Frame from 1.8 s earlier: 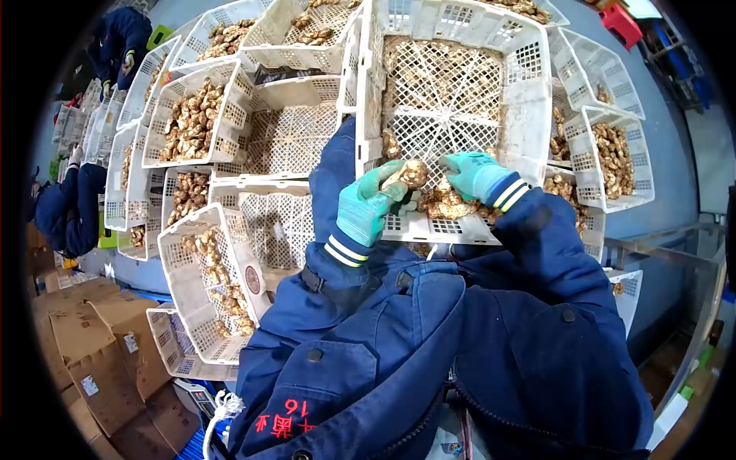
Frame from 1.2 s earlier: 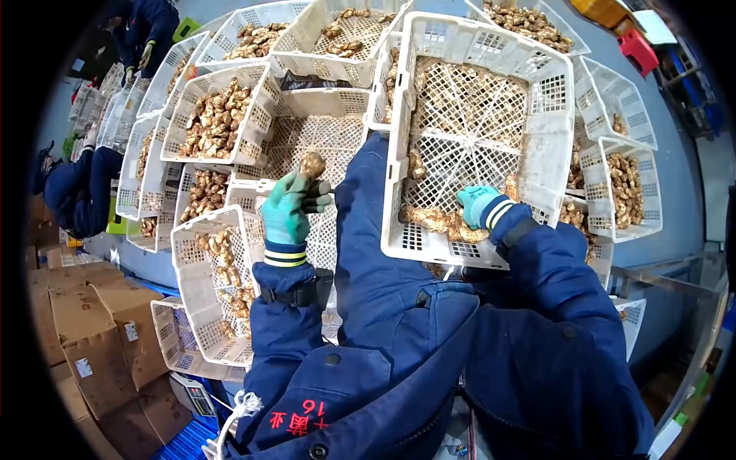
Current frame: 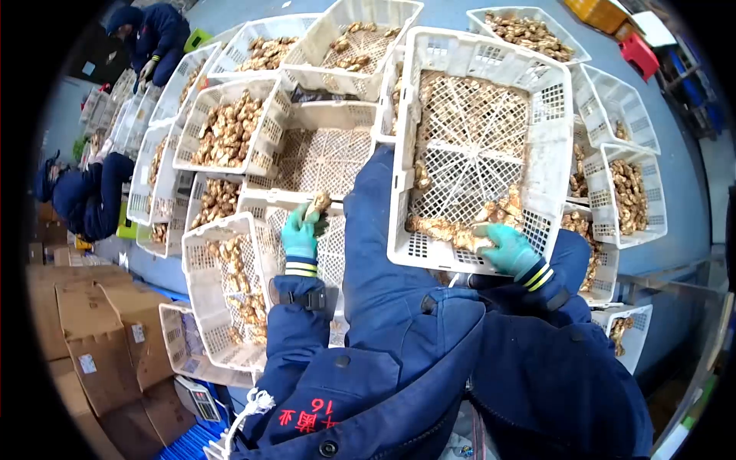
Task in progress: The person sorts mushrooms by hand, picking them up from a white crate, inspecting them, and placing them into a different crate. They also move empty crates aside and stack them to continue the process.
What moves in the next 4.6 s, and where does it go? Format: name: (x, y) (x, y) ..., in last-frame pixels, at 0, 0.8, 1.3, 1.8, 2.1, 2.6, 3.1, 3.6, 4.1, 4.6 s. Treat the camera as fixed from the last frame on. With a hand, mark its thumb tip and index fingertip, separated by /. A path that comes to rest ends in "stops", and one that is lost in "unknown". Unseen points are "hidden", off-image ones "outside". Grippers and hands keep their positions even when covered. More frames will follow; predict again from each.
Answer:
thick brown mushroom: (319, 204) (323, 239) hidden hidden hidden hidden hidden hidden hidden hidden
pale-stemmed mushroom: (469, 240) (471, 238) (466, 195) (435, 217) (450, 211) (445, 209) (439, 219) (325, 189) hidden hidden
small brown-capped mushroom: (421, 176) (421, 176) (421, 176) (421, 176) (421, 176) (421, 176) (421, 176) (421, 176) (418, 185) (415, 197)
left hand: (313, 210)/(314, 202) (316, 248)/(315, 243) (432, 207)/(446, 194) (428, 214)/(449, 205) (414, 209)/(454, 220) (430, 229)/(429, 217) (415, 209)/(444, 211) (306, 200)/(337, 184) (326, 204)/(356, 197) (433, 207)/(420, 178)
right hand: (482, 251)/(478, 233) (478, 251)/(477, 235) (475, 207)/(472, 190) (451, 205)/(441, 169) (466, 204)/(447, 179) (460, 192)/(447, 177) (451, 195)/(441, 186) (465, 169)/(459, 158) (424, 186)/(426, 172) (439, 209)/(418, 159)

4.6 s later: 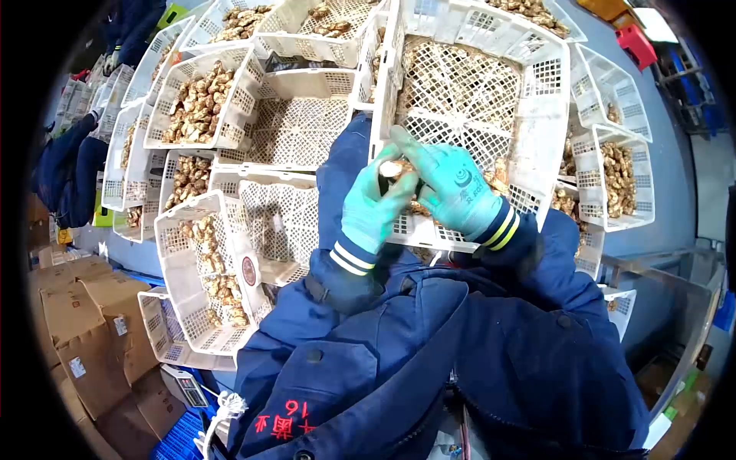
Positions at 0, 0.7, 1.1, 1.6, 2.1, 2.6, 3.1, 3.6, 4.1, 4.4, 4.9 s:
small brown-capped mushroom: (394, 169) (309, 171) hidden hidden hidden hidden hidden hidden hidden hidden hidden
long slender mushroom: (410, 199) (410, 199) (396, 197) (394, 198) (408, 173) (422, 174) (392, 182) (296, 139) hidden hidden hidden
stout pale mushroom: hidden hidden hidden hidden (419, 190) (419, 190) (419, 190) (419, 190) (393, 182) (401, 185) (405, 191)
left hand: (415, 181)/(400, 149) (288, 181)/(300, 159) (256, 201)/(289, 183) (277, 185)/(311, 168) (346, 190)/(362, 173) (374, 179)/(422, 188) (377, 182)/(419, 194) (271, 133)/(318, 127) (310, 165)/(351, 162) (329, 175)/(359, 174) (389, 201)/(406, 199)
right hand: (421, 184)/(398, 127) (428, 183)/(424, 172) (393, 203)/(400, 192) (394, 206)/(399, 195) (418, 144)/(401, 145) (448, 183)/(444, 167) (430, 145)/(414, 137) (440, 174)/(437, 167) (408, 193)/(409, 182) (412, 190)/(406, 176) (433, 165)/(413, 114)

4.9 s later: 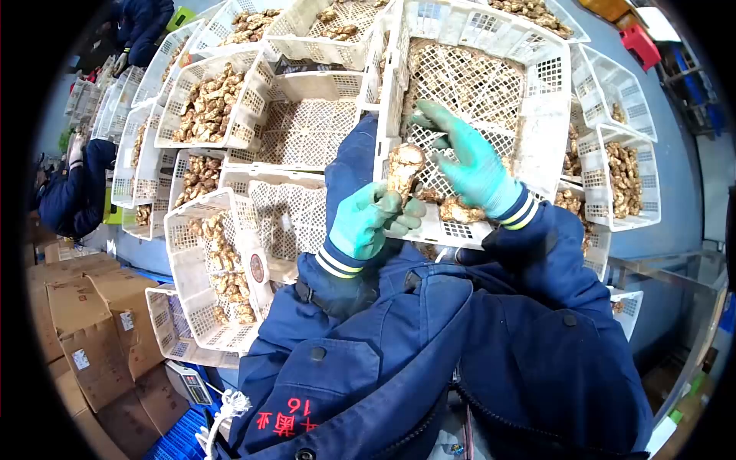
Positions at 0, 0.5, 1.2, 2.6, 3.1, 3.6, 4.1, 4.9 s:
stout pale mushroom: (404, 170) (350, 148) hidden hidden hidden hidden hidden hidden
brown mushroom: (430, 195) (419, 193) (429, 178) (397, 171) (291, 177) hidden hidden hidden
large thick-stemmed mushroom: (461, 210) (461, 210) (461, 210) (447, 210) (440, 212) (444, 179) (432, 172) (415, 179)
left hand: (394, 194)/(410, 193) (347, 176)/(365, 176) (373, 174)/(398, 176) (402, 189)/(388, 164) (290, 197)/(302, 186) (236, 198)/(262, 182) (421, 198)/(418, 184) (400, 197)/(420, 192)
right hand: (436, 159)/(417, 110) (425, 196)/(418, 186) (425, 188)/(424, 179) (452, 219)/(444, 200) (446, 220)/(434, 199) (457, 167)/(441, 146) (458, 168)/(436, 142) (447, 174)/(442, 146)

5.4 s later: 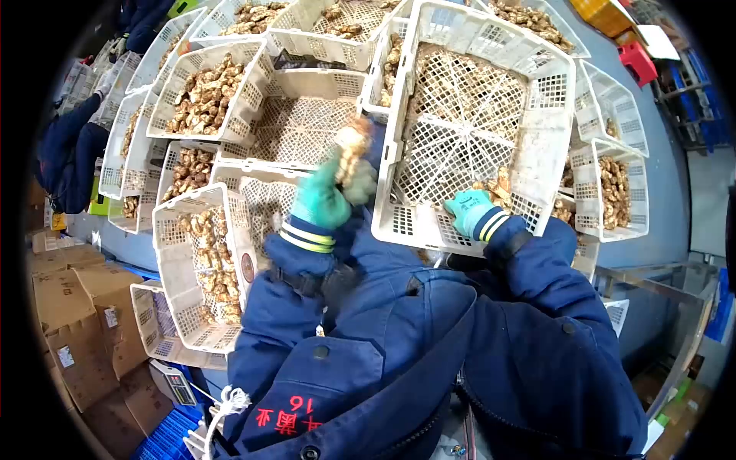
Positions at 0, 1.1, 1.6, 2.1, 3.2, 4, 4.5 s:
mottled round-capped mushroom: (451, 208) (449, 191) (419, 178) (406, 190) (388, 198) (316, 190) (279, 227)
left hand: (326, 145)/(358, 146) (422, 194)/(440, 197) (410, 192)/(407, 170) (398, 191)/(395, 174) (379, 181)/(405, 178) (305, 185)/(320, 165) (280, 218)/(288, 205)
right hand: (456, 218)/(452, 209) (465, 185)/(452, 144) (467, 195)/(467, 187) (472, 198)/(470, 188) (464, 182)/(460, 171) (474, 176)/(464, 163) (472, 179)/(459, 165)

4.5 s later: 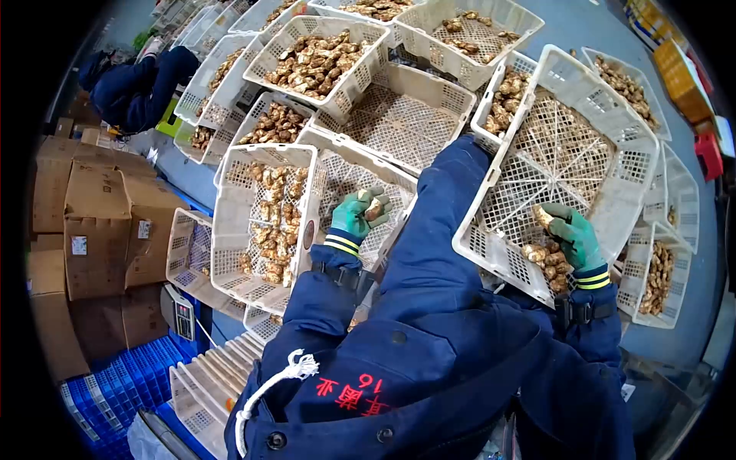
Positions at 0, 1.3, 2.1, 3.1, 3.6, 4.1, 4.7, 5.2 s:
small pale-stemmed mushroom: (543, 216) (538, 223) (500, 203) (435, 171) (372, 185) (343, 292) hidden hidden
short tan mushroom: (534, 253) hidden hidden (563, 230) (559, 234) (540, 237) (523, 233) (514, 229)
left hand: (368, 199)/(379, 190) (529, 223)/(537, 226) (505, 221)/(502, 199) (426, 189)/(437, 175) (367, 205)/(376, 186) (341, 297)/(345, 295) (341, 321)/(348, 319) (327, 278)/(330, 277)
right hand: (555, 224)/(547, 208) (552, 243)/(546, 177) (529, 259)/(530, 251) (572, 234)/(563, 206) (568, 243)/(567, 216) (556, 219)/(532, 214) (541, 217)/(520, 209) (532, 213)/(513, 206)

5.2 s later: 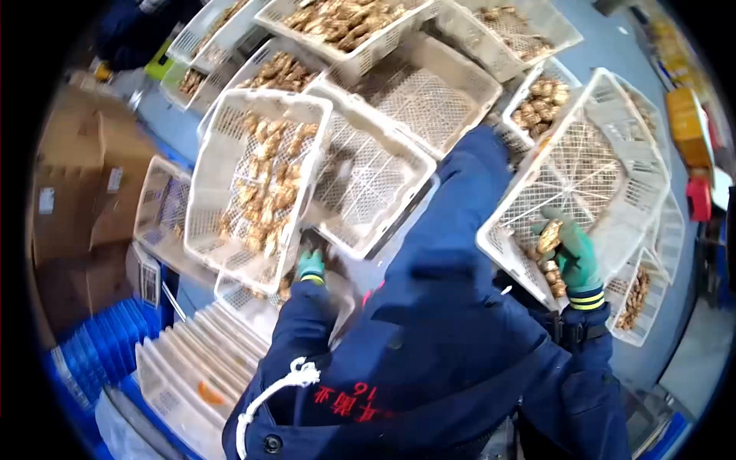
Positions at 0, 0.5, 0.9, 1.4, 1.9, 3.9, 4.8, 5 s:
short tan mushroom: (550, 236) (565, 214) (550, 203) (538, 199) (542, 199) hidden hidden hidden
tapered tan mushroom: hidden hidden hidden hidden hidden (620, 332) (606, 298) (599, 280)
round-capped mushroom: hidden hidden hidden hidden hidden (602, 358) (596, 322) (575, 294)
left hand: (313, 248)/(314, 247) (316, 214)/(315, 218) (318, 214)/(318, 218) (318, 216)/(317, 220) (321, 216)/(321, 221) (590, 354)/(603, 354) (586, 311)/(585, 283) (589, 267)/(587, 276)
right hand: (572, 225)/(549, 212) (582, 207)/(569, 197) (565, 195)/(555, 188) (553, 192)/(545, 184) (557, 188)/(545, 182) (611, 355)/(610, 331) (616, 303)/(605, 289) (601, 288)/(595, 276)

